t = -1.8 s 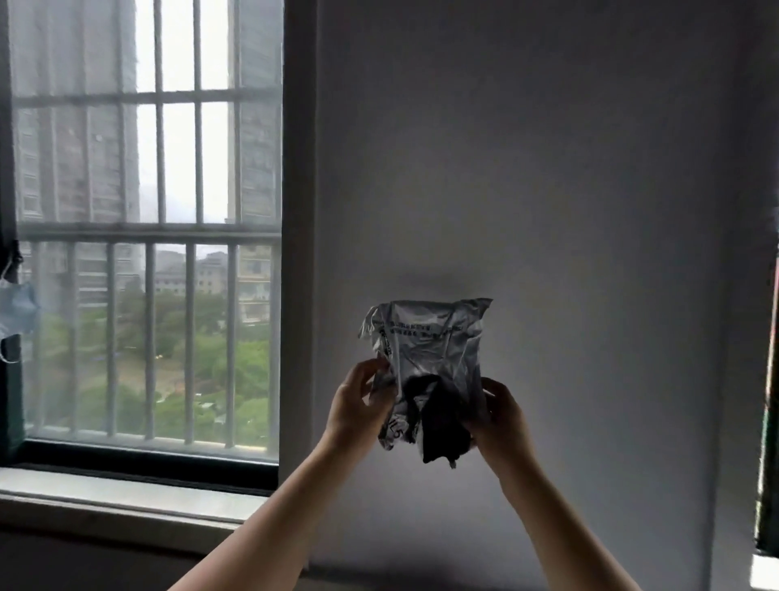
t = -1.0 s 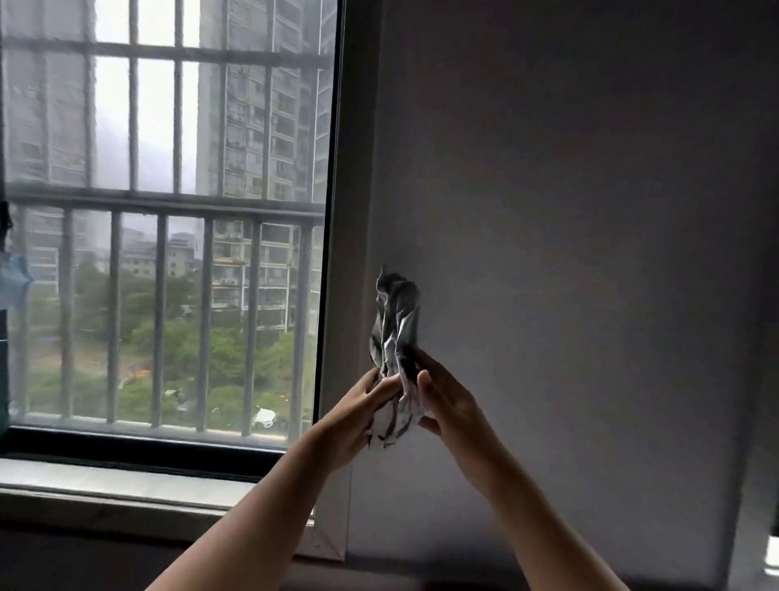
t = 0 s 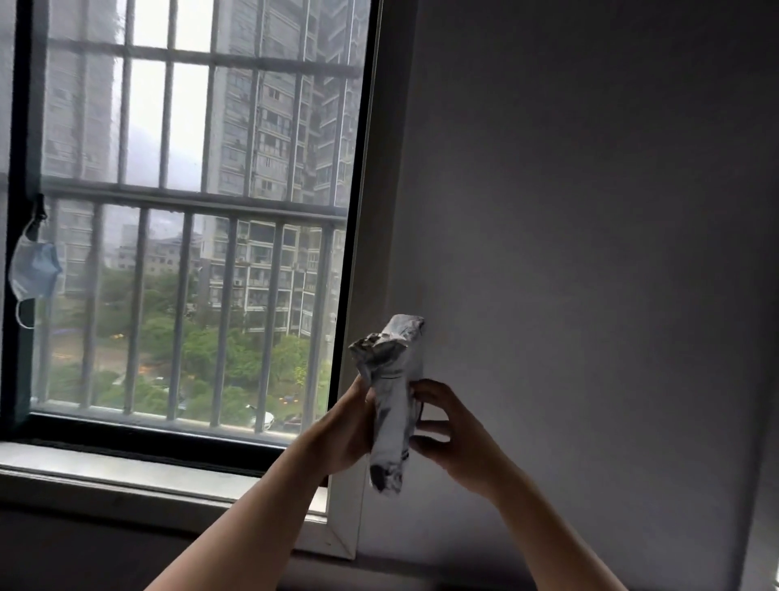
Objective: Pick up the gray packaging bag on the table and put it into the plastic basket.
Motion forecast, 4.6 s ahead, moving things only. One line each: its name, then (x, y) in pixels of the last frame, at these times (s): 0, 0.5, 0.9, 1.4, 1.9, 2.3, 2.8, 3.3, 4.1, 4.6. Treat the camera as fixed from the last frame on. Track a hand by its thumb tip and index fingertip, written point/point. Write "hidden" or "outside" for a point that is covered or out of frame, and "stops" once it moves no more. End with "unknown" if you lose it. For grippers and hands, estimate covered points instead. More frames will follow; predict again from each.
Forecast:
crinkled gray mailer bag with recycling logo: (392, 400) (394, 399) (388, 405) (382, 401) (398, 388) (358, 418) (353, 410) (353, 408) (357, 420) (354, 469)
left hand: (380, 357)/(419, 379) (403, 417)/(415, 372) (366, 362)/(404, 380) (395, 390)/(403, 382) (395, 416)/(404, 404) (345, 353)/(366, 361) (358, 415)/(360, 373) (320, 391)/(350, 391) (322, 417)/(329, 411) (321, 454)/(322, 450)
right hand: (407, 441)/(409, 387) (384, 408)/(400, 372) (379, 425)/(401, 365) (401, 400)/(403, 381) (387, 415)/(397, 372) (364, 469)/(400, 375) (380, 446)/(382, 395) (408, 417)/(415, 386) (421, 442)/(454, 412) (395, 488)/(393, 470)

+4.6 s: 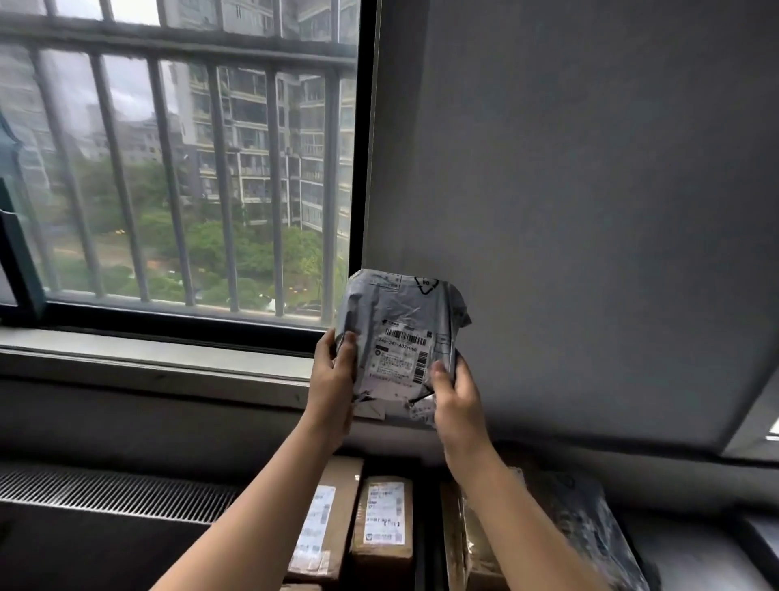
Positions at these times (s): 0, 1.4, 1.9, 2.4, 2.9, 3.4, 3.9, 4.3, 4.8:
crinkled gray mailer bag with recycling logo: (399, 346) outside outside outside outside hidden hidden hidden hidden
boxy gray mailer bag with 950 sticker: hidden hidden hidden outside outside outside outside (775, 569) (740, 566)
left hand: (355, 332)/(354, 328) outside outside/(320, 554) outside/(326, 552) (544, 530)/(537, 508) outside/(772, 548) outside (758, 547)/(762, 547) outside/(744, 541)
right hand: (435, 362)/(432, 346) outside outside/(389, 588) outside (547, 566)/(545, 545) outside outside outside outside

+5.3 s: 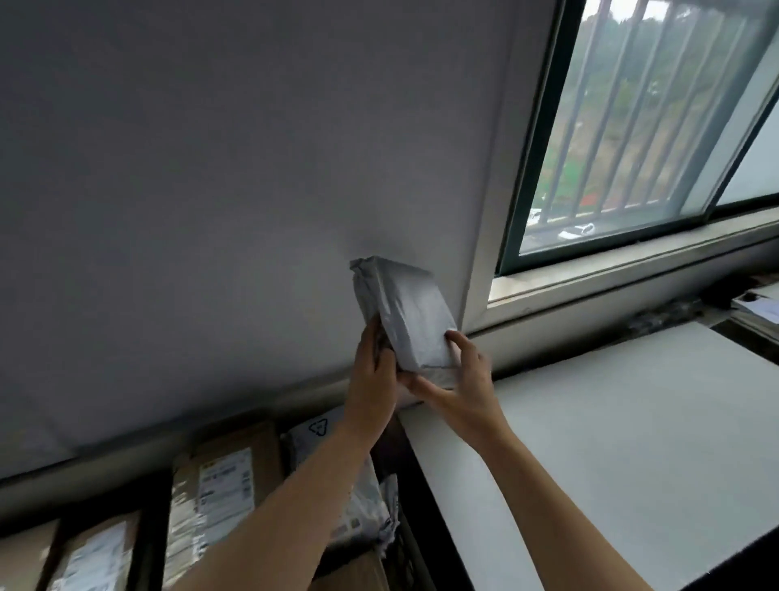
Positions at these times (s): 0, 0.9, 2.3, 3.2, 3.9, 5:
boxy gray mailer bag with 950 sticker: (405, 317) outside outside outside outside outside
right hand: (404, 383)/(443, 334) outside unknown

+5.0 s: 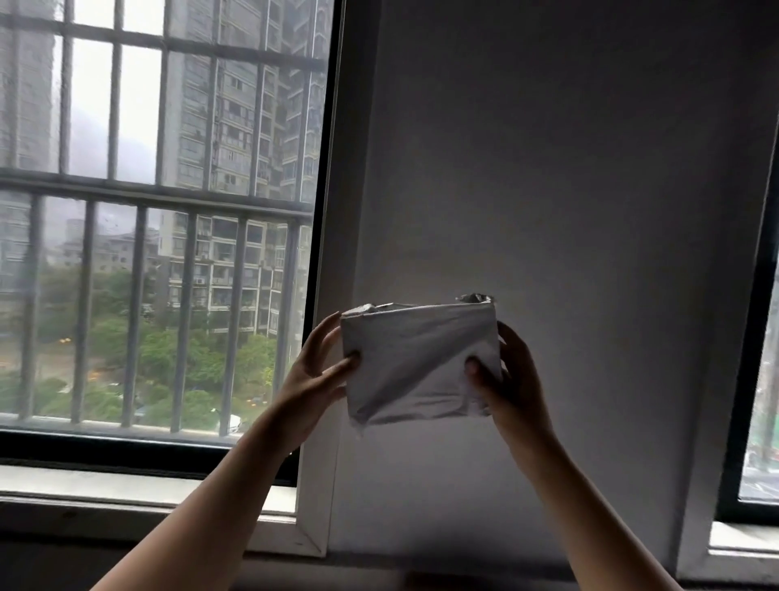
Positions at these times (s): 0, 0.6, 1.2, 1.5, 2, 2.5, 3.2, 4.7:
boxy gray mailer bag with 950 sticker: (421, 362) (411, 370) (432, 364) (430, 366) (391, 403) (345, 519) outside outside
left hand: (358, 359)/(343, 317) (331, 334)/(366, 374) (369, 331)/(387, 354) (370, 328)/(379, 356) (347, 366)/(343, 396) (294, 490)/(289, 495) (467, 571)/(446, 576) outside
right hand: (467, 364)/(487, 324) (463, 404)/(477, 341) (491, 344)/(493, 391) (488, 348)/(495, 389) (450, 383)/(448, 417) (393, 517)/(394, 517) (560, 588)/outside outside

